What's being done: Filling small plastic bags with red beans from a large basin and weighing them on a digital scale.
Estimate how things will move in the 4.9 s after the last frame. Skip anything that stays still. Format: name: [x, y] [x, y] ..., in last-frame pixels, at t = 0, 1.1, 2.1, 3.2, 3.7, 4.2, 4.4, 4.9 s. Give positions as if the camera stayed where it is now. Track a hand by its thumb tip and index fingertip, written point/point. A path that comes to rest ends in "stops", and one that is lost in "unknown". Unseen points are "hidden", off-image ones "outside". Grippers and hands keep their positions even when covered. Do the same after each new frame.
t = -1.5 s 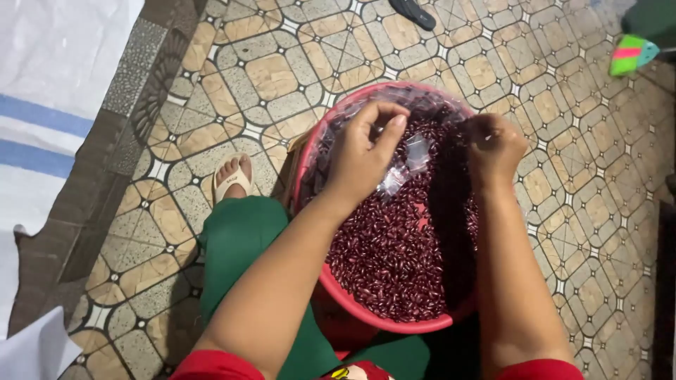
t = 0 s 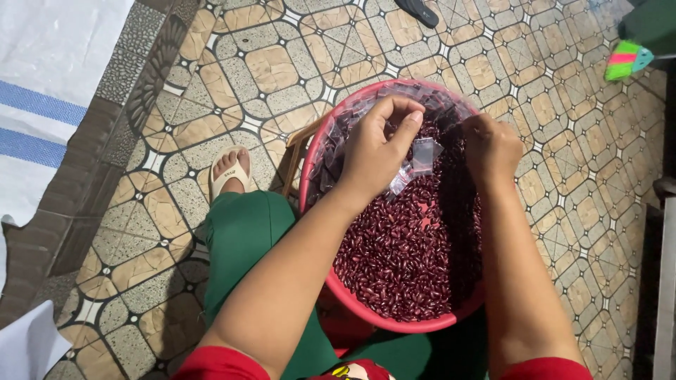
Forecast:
small clear zip bag: hidden [466, 168] [449, 186] [421, 185] [409, 188] [413, 191] [412, 193] [433, 166]
left hand: [416, 116]/[422, 113] [436, 190]/[445, 139] [466, 197]/[473, 164] [407, 142]/[415, 112] [394, 176]/[405, 149] [391, 176]/[398, 152] [391, 170]/[394, 156] [453, 166]/[448, 152]
right hand: [468, 123]/[469, 125] [478, 165]/[481, 156] [445, 186]/[446, 182] [418, 179]/[421, 164] [411, 187]/[415, 161] [413, 186]/[416, 164] [412, 186]/[416, 166] [431, 172]/[429, 166]

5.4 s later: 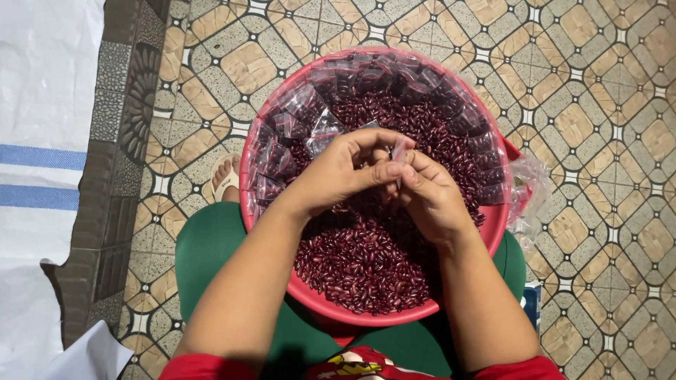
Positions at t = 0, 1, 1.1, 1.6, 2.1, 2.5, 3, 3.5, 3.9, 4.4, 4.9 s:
small clear zip bag: [397, 158] [376, 142] [377, 144] [392, 164] [418, 197] [412, 190] [410, 190] [409, 191] [410, 191] [397, 155] [393, 157]
left hand: [402, 169]/[410, 143] [386, 161]/[393, 130] [389, 160]/[393, 132] [402, 180]/[401, 155] [421, 215]/[420, 189] [416, 208]/[416, 184] [415, 207]/[411, 182] [413, 206]/[410, 180] [414, 206]/[412, 179] [415, 166]/[405, 140] [406, 168]/[410, 142]
right hand: [409, 164]/[400, 173] [345, 237]/[370, 249] [360, 225]/[380, 239] [456, 145]/[457, 188] [503, 120]/[488, 168] [495, 128]/[480, 174] [492, 126]/[475, 173] [489, 127]/[474, 172] [489, 129]/[475, 173] [445, 152]/[442, 179] [411, 156]/[406, 155]

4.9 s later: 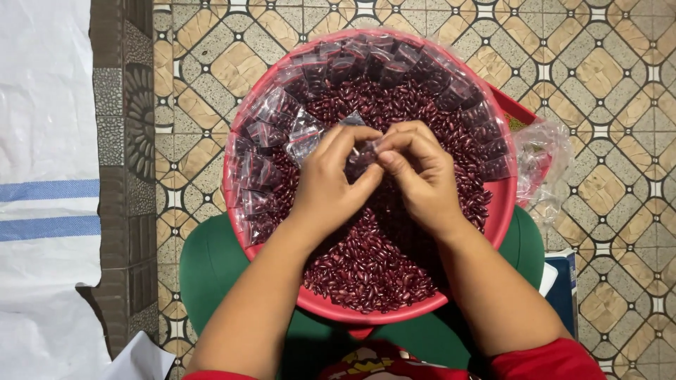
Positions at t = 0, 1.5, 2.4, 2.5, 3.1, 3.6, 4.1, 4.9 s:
small clear zip bag: [363, 157] [380, 165] [383, 123] [361, 105] [349, 91] [362, 83] hidden hidden
left hand: [379, 166]/[378, 138] [377, 151]/[385, 167] [265, 133]/[263, 121] [233, 130]/[230, 125] [205, 136]/[206, 130] [215, 129]/[217, 126] [220, 126]/[221, 123] [240, 123]/[241, 118]
right hand: [381, 153]/[378, 153] [379, 154]/[378, 161] [399, 123]/[390, 117] [373, 107]/[366, 100] [357, 86]/[349, 89] [365, 72]/[365, 74] [324, 185]/[316, 153] [324, 184]/[317, 159]

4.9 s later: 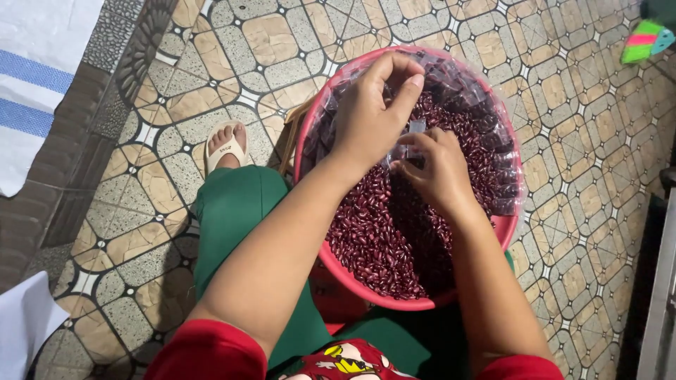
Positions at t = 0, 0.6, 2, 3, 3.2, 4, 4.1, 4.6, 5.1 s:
small empty clear zip bag: hidden [466, 149] [423, 100] [401, 77] [407, 71] [440, 146] [444, 147] [468, 163] [453, 168]
crinkled clear plastic packet with red strip: [396, 154] [396, 154] [403, 144] [467, 122] outside [535, 219] [517, 218] stops
left hand: [415, 82]/[420, 78] [473, 160]/[460, 168] [427, 89]/[441, 90] [401, 60]/[413, 40] [414, 88]/[411, 48] [449, 152]/[429, 120] [458, 156]/[434, 122] [476, 184]/[475, 157] [475, 192]/[476, 160]
right hand: [397, 168]/[402, 146] [473, 145]/[466, 146] [428, 124]/[439, 104] [457, 129]/[463, 117] [626, 159]/[620, 149] [487, 215]/[486, 215] [493, 210]/[488, 211] [518, 183]/[525, 168] [462, 175]/[462, 171]

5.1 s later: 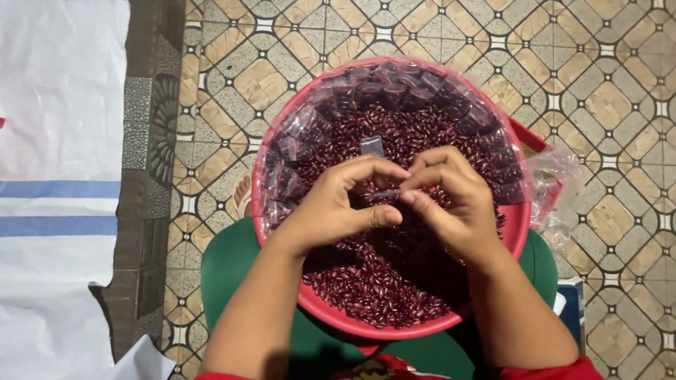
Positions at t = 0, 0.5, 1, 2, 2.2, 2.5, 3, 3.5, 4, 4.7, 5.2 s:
small empty clear zip bag: [384, 195] [398, 193] [396, 190] [395, 189] [391, 181] stops
left hand: [404, 223]/[407, 180] [392, 184]/[392, 188] [389, 180]/[390, 186] [389, 180]/[387, 175] [409, 205]/[403, 162] [404, 199]/[399, 168] [405, 200]/[400, 166] stops
right hand: [404, 196]/[403, 191] [418, 184]/[405, 183] [414, 188]/[405, 187] [405, 188]/[403, 190] [406, 182]/[405, 184] [403, 183]/[400, 183] [406, 176]/[403, 181] stops

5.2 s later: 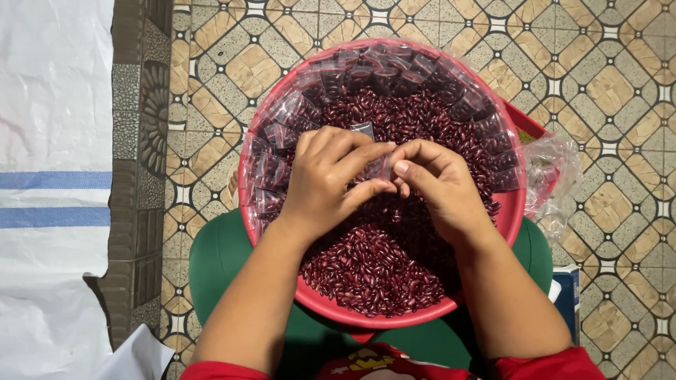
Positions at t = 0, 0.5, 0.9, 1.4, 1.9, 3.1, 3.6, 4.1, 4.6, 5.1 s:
small empty clear zip bag: [380, 169] [381, 169] [381, 169] [383, 176] [385, 175] [382, 163] [381, 155] [383, 162] [378, 165] [369, 159]
left hand: [394, 186]/[391, 147] [395, 186]/[391, 148] [393, 182]/[388, 149] [396, 188]/[390, 156] [396, 183]/[388, 160] [385, 163]/[368, 172] [378, 164]/[370, 167] [383, 166]/[370, 172] [388, 181]/[388, 154] [378, 169]/[373, 145]
right hand: [396, 163]/[392, 164] [394, 165]/[393, 164] [392, 168]/[392, 165] [395, 172]/[394, 175] [398, 175]/[397, 178] [392, 173]/[396, 175] [383, 175]/[389, 164] [388, 165]/[394, 166] [398, 170]/[401, 175] [403, 171]/[409, 157]

